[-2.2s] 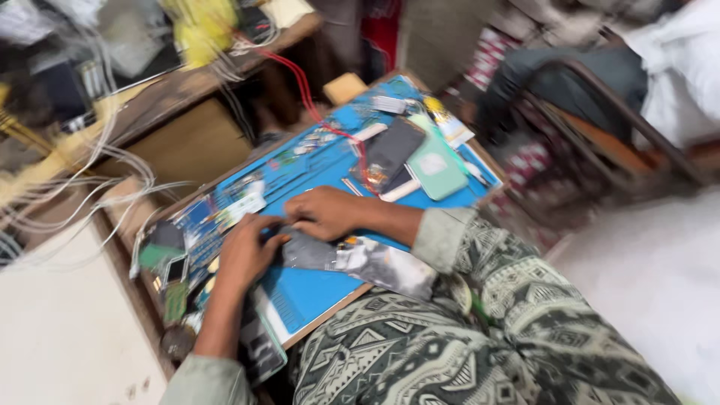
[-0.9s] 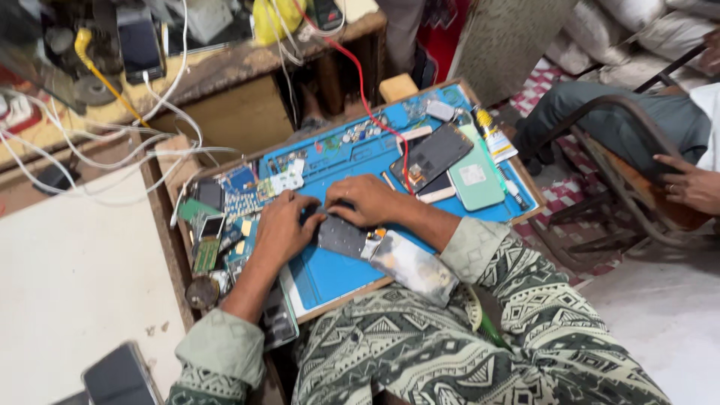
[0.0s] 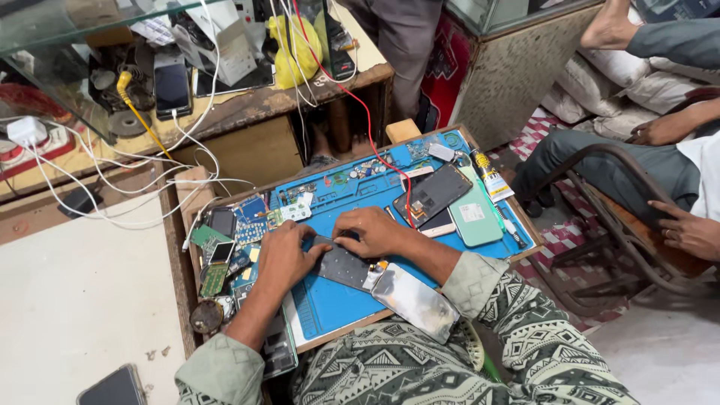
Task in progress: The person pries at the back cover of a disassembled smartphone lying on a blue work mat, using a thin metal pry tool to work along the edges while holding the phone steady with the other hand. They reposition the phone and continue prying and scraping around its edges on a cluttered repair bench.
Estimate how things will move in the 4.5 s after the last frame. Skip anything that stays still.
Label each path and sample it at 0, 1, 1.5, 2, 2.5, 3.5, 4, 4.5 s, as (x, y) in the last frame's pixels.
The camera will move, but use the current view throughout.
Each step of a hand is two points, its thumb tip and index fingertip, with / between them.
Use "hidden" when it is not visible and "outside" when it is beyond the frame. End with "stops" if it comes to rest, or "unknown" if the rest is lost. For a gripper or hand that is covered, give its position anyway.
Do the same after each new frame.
thin metal pry tool: (349, 235) (328, 236) (326, 233) (322, 231) (322, 230) (309, 225) hidden hidden
dark phone panel with attached silver display: (342, 266) (322, 266) (317, 264) (313, 262) (313, 258) (299, 254) (296, 249) (287, 248)
left hand: (333, 246)/(316, 233) (305, 233)/(299, 225) (309, 230)/(298, 225) (308, 229)/(293, 226) (305, 221)/(295, 220) (281, 217)/(280, 210) (267, 246)/(249, 225) (264, 270)/(251, 228)
right hand: (340, 243)/(338, 238) (322, 241)/(317, 233) (318, 237)/(314, 229) (316, 238)/(311, 231) (317, 234)/(313, 229) (304, 232)/(299, 225) (295, 224)/(288, 217) (285, 216)/(282, 209)

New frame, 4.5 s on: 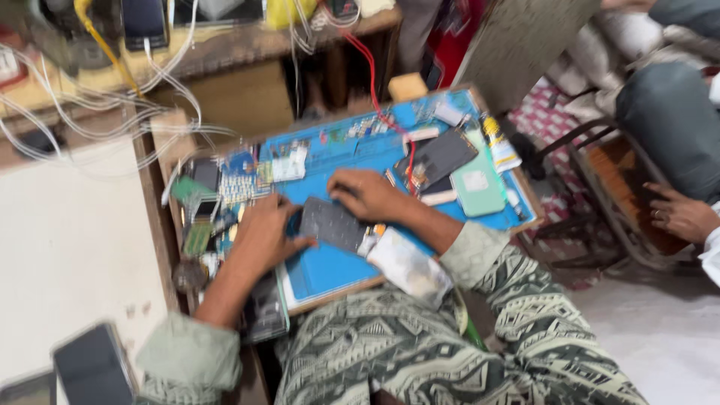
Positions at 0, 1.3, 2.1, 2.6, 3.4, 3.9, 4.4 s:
thin metal pry tool: hidden (316, 212) (309, 220) (302, 220) (301, 213) (304, 207) (310, 202)
dark phone panel with attached silver display: (335, 226) (313, 235) (306, 239) (300, 239) (300, 233) (301, 231) (304, 229)
left hand: (314, 246)/(300, 205) (296, 229)/(278, 215) (288, 232)/(269, 221) (283, 231)/(265, 220) (282, 227)/(264, 215) stops
right hand: (334, 196)/(332, 189) (290, 215)/(291, 213) (285, 216)/(283, 218) (278, 217)/(275, 219) (281, 208)/(274, 211) (280, 206)/(275, 209) (283, 202)/(283, 205)

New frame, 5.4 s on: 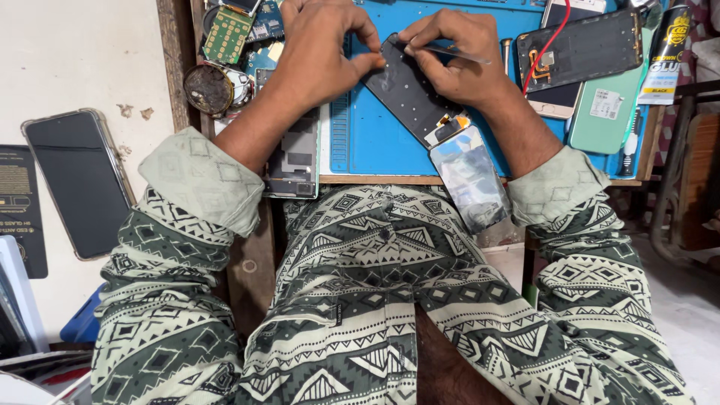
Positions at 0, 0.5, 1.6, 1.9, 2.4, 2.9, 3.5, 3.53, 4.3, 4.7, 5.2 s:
thin metal pry tool: (450, 52) (462, 65) (470, 75) (464, 61) (467, 57) (474, 48) (463, 20) (464, 18) (481, 9) outside outside
dark phone panel with attached silver display: (412, 93) (421, 99) (437, 103) (434, 88) (436, 86) (437, 81) (428, 63) (428, 62) (441, 60) (452, 55) (461, 55)
left hand: (385, 62)/(370, 46) (380, 47)/(375, 36) (405, 81)/(395, 56) (399, 69)/(390, 45) (402, 68)/(392, 43) (403, 63)/(394, 39) (392, 39)/(384, 20) (393, 38)/(385, 19) (408, 36)/(398, 16) (417, 33)/(410, 9) (428, 30)/(422, 6)
right hand: (406, 44)/(413, 40) (420, 51)/(427, 49) (429, 66)/(436, 62) (424, 54)/(430, 51) (427, 51)/(435, 47) (432, 33)/(441, 36) (426, 4)/outside (428, 1)/outside outside outside outside

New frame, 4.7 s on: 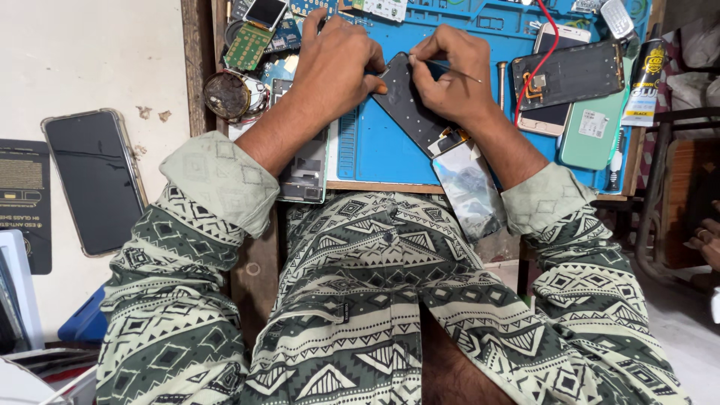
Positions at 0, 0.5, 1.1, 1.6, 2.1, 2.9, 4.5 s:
thin metal pry tool: (447, 69) (454, 67) (468, 40) (461, 45) (493, 37) (483, 62) (609, 78)
dark phone panel with attached silver display: (415, 109) (423, 109) (426, 108) (426, 107) (439, 107) (444, 113) (439, 118)
left hand: (384, 90)/(377, 70) (393, 88)/(387, 68) (394, 88)/(387, 68) (396, 89)/(387, 68) (405, 88)/(397, 68) (411, 96)/(407, 65) (383, 118)/(393, 86)
right hand: (410, 53)/(424, 52) (411, 58)/(425, 59) (415, 40)/(431, 40) (414, 40)/(430, 40) (435, 39)/(449, 37) (445, 56)/(444, 50) (565, 80)/(557, 76)

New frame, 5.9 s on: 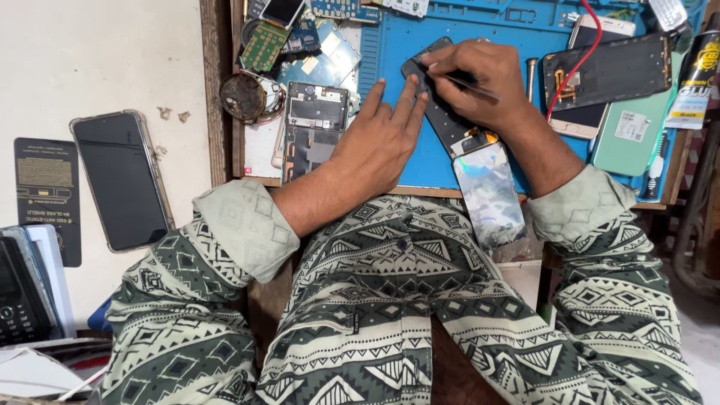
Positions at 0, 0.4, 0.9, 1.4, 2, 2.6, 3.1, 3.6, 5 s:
thin metal pry tool: (459, 82) (472, 84) (493, 80) (502, 79) (490, 82) (490, 73) (482, 65) (486, 62) (477, 52)
dark phone panel with attached silver display: (449, 104) (459, 106) (471, 110) (478, 108) (471, 107) (469, 102) (466, 101) (467, 103) (460, 96)
left hand: (395, 142)/(418, 93) (402, 145)/(427, 95) (413, 148)/(442, 97) (415, 149)/(448, 96) (406, 149)/(438, 93) (404, 144)/(438, 88) (403, 149)/(435, 90) (406, 150)/(436, 91) (399, 143)/(428, 80)
right hand: (436, 75)/(442, 71) (445, 76)/(453, 72) (454, 71)/(463, 71) (465, 69)/(475, 70) (448, 67)/(459, 69) (448, 60)/(460, 60) (437, 67)/(452, 68) (439, 60)/(452, 62) (432, 43)/(445, 45)

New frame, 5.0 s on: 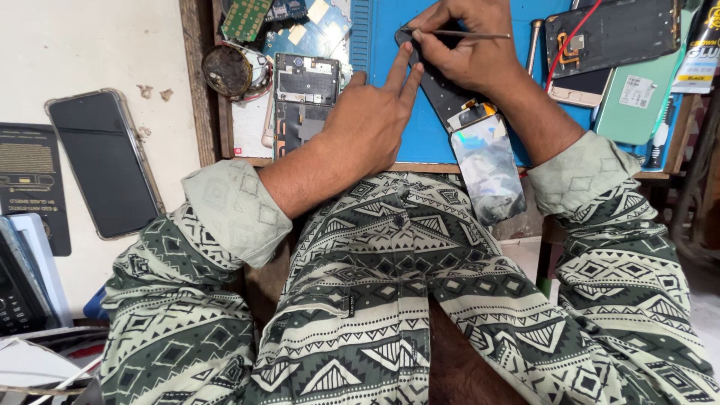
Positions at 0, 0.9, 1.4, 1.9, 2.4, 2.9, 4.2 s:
thin metal pry tool: (459, 34) (453, 27) (456, 26) (457, 28) (463, 27) (432, 50) (431, 44)
dark phone panel with attached silver display: (444, 79) (439, 74) (428, 67) (428, 67) (428, 67) (421, 65) (417, 69)
left hand: (386, 127)/(412, 63) (381, 125)/(407, 60) (409, 131)/(445, 90) (544, 356)/(609, 355) (427, 177)/(458, 155) (377, 113)/(403, 69) (367, 118)/(396, 69)
right hand: (414, 26)/(427, 28) (406, 22)/(417, 28) (413, 17)/(424, 12) (425, 15)/(431, 7) (425, 15)/(419, 7) (402, 38)/(402, 24) (400, 34)/(403, 35)

